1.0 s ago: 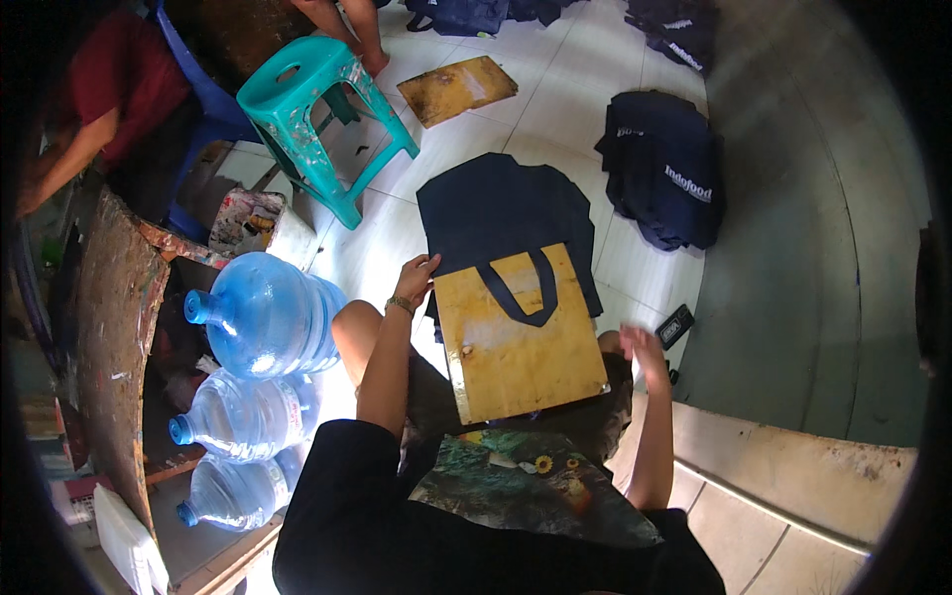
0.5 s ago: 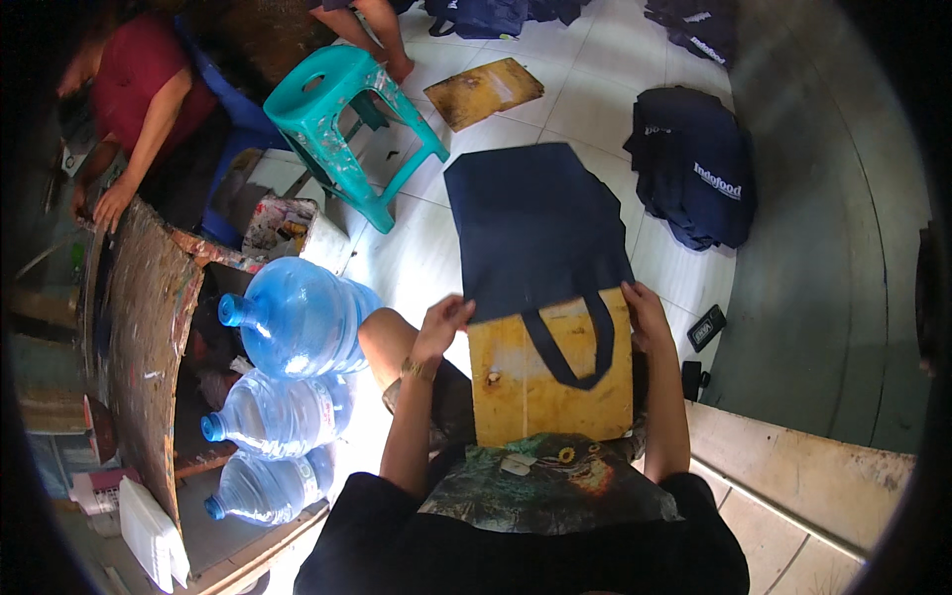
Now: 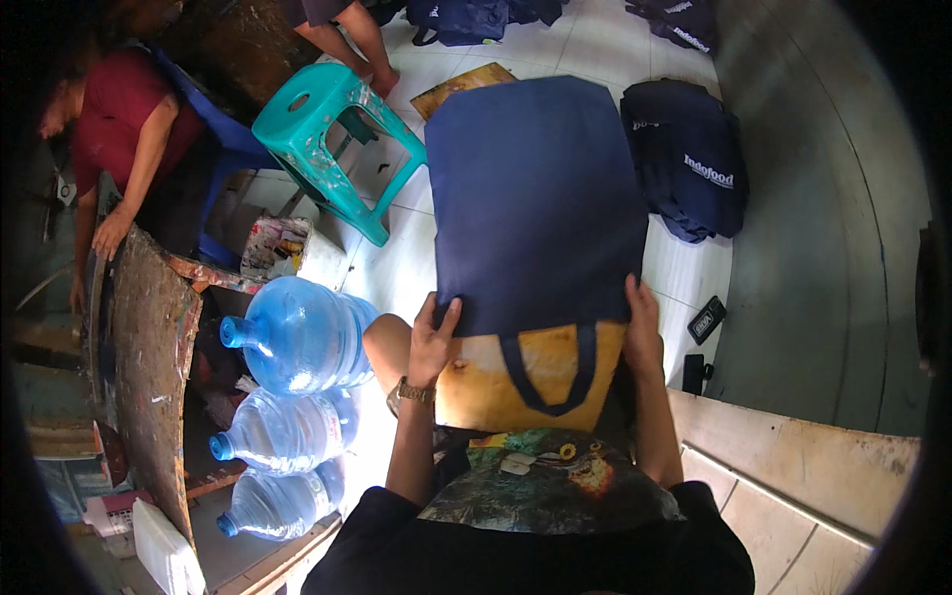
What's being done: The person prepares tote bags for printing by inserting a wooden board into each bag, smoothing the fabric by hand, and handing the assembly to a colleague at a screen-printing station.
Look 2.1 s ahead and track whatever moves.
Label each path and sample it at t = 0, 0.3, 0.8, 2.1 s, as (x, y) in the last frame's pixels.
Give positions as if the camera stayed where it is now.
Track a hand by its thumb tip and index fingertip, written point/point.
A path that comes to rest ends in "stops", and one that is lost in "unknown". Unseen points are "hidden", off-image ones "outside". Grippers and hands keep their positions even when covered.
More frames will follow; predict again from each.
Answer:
navy tote bag: (535, 211) (527, 265) (460, 243) (138, 410)
yellow wooden board: (530, 372) (511, 405) (498, 410) (195, 429)
left hand: (461, 305)/(457, 303) (442, 349)/(441, 340) (411, 415)/(405, 385) (220, 483)/(178, 477)
right hand: (634, 279)/(620, 277) (588, 367)/(580, 365) (586, 346)/(582, 335) (174, 327)/(185, 324)

